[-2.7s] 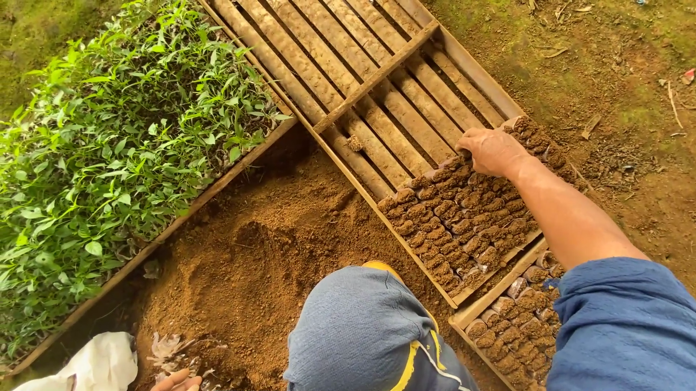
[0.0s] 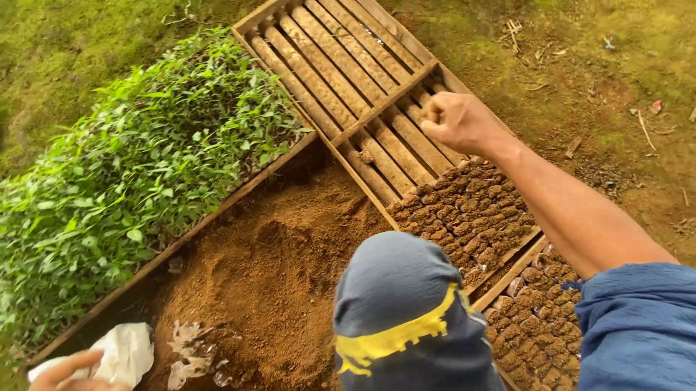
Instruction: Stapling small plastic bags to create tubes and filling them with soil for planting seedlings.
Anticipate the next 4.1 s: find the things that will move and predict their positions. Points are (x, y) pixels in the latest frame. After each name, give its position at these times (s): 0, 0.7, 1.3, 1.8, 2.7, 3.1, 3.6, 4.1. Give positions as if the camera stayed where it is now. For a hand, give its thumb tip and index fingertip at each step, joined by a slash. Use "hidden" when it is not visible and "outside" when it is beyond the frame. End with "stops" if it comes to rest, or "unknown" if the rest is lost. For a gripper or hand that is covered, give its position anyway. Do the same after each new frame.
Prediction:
small clear plastic seedling bag: hidden hidden hidden hidden hidden (57, 388) (65, 354) (51, 351)
right hand: (427, 130)/(435, 132) (233, 304)/(229, 296) (184, 363)/(191, 356) (173, 380)/(183, 374) outside/(139, 388) (51, 380)/(63, 381) (66, 361)/(54, 339) (76, 347)/(78, 339)

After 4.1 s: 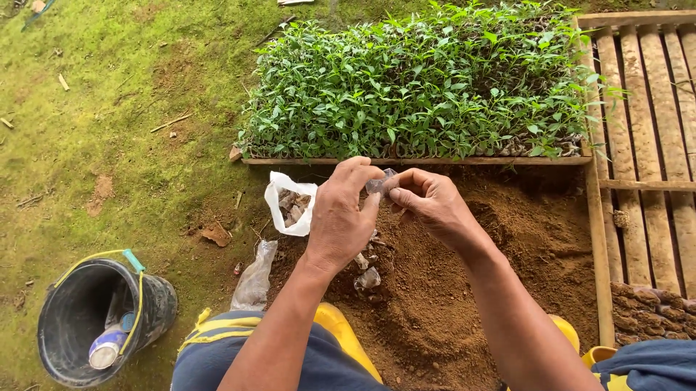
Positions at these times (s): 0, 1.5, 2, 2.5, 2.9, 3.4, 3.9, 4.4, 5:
small clear plastic seedling bag: (381, 184) (381, 182) (378, 181) (374, 186) (373, 189) (372, 193) (369, 198) (367, 202) (397, 233)
left hand: (373, 191)/(382, 173) (375, 197)/(378, 200) (370, 196)/(372, 195) (360, 198)/(365, 184) (371, 202)/(374, 188) (375, 204)/(371, 183) (370, 206)/(371, 189) (357, 218)/(366, 200) (395, 256)/(408, 241)
right hand: (388, 193)/(385, 187) (383, 191)/(380, 186) (384, 193)/(382, 190) (384, 192)/(382, 189) (382, 191)/(379, 189) (382, 194)/(378, 190) (382, 196)/(376, 191) (414, 265)/(427, 245) (429, 254)/(426, 267)

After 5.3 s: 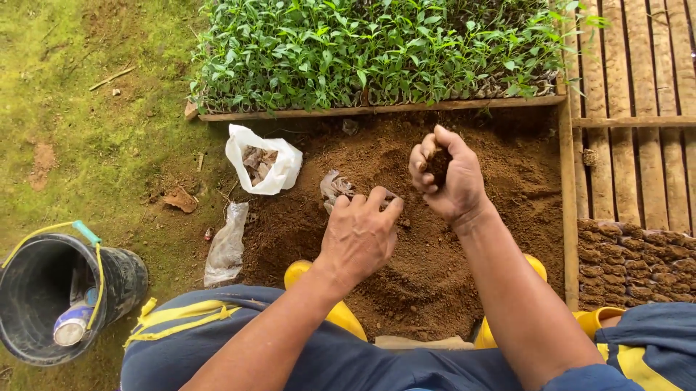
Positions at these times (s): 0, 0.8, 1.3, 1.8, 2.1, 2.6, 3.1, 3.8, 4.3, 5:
small clear plastic seedling bag: (387, 201) (408, 202) (388, 178) (386, 167) (382, 171) (378, 178) (380, 176) (382, 185) (397, 199) (398, 204)
left hand: (386, 224)/(396, 207) (396, 223)/(410, 209) (381, 198)/(392, 179) (374, 198)/(372, 161) (403, 194)/(395, 167) (393, 200)/(392, 172) (397, 195)/(393, 170) (391, 196)/(393, 171) (403, 217)/(411, 194) (415, 221)/(408, 206)
right hand: (436, 130)/(432, 156) (411, 134)/(405, 174) (392, 194)/(370, 167) (379, 178)/(371, 169) (374, 182)/(366, 171) (419, 167)/(381, 167) (401, 188)/(395, 177) (403, 211)/(400, 226) (451, 107)/(450, 152) (403, 140)/(417, 190)

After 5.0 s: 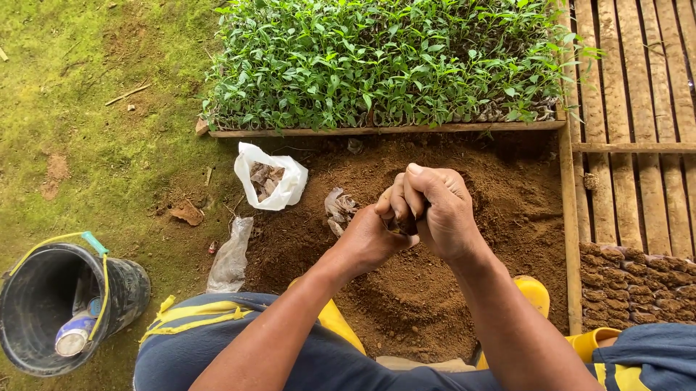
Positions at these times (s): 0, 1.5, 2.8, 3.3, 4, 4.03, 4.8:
small clear plastic seedling bag: (400, 225) (390, 199) (392, 206) stops
left hand: (416, 243)/(410, 227) (402, 218)/(403, 180) (402, 230)/(396, 178) (401, 227)/(399, 180) (400, 224)/(402, 185) stops
right hand: (406, 166)/(418, 214) (435, 157)/(388, 176) (397, 215)/(385, 199) (398, 216)/(392, 208) stops

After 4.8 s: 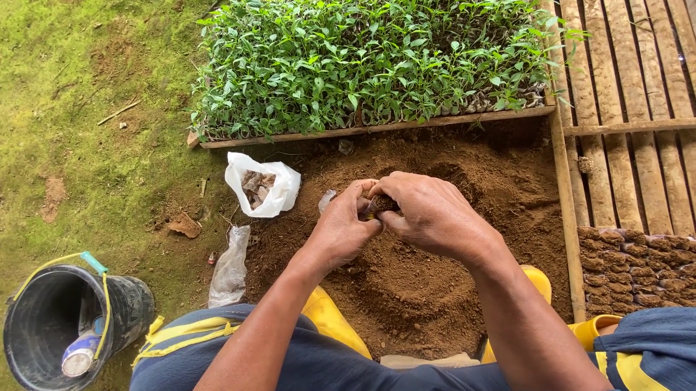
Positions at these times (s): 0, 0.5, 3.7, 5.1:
small clear plastic seedling bag: (378, 205) (378, 205) (578, 229) hidden
left hand: (389, 223)/(386, 187) (388, 221)/(384, 188) (304, 291)/(307, 262) (325, 176)/(322, 154)
right hand: (386, 213)/(384, 208) (386, 213)/(383, 207) (586, 225)/(570, 212) (357, 231)/(367, 238)

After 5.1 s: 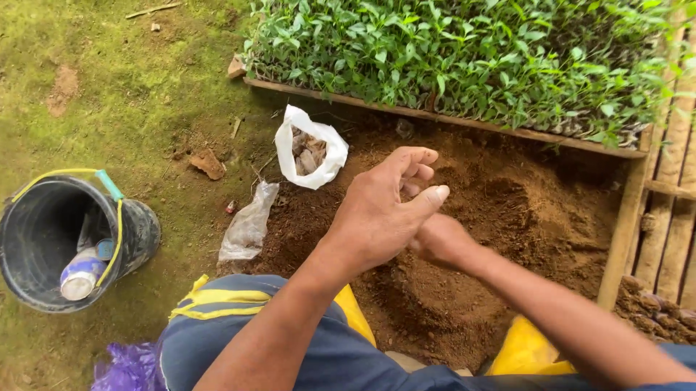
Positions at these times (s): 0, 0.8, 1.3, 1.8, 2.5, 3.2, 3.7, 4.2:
small clear plastic seedling bag: hidden (525, 200) (530, 189) (527, 192) (527, 180) (511, 184) (508, 188) (496, 189)
left hand: (444, 194)/(437, 161) (510, 211)/(546, 186) (519, 201)/(519, 191) (516, 201)/(516, 191) (512, 195)/(515, 191) (506, 203)/(522, 183) (510, 211)/(522, 179) (480, 228)/(501, 188)
right hand: (408, 233)/(418, 244) (530, 210)/(548, 167) (524, 200)/(519, 207) (519, 200)/(525, 202) (526, 196)/(520, 197) (521, 191)/(516, 197) (521, 191)/(516, 188) (474, 272)/(471, 247)

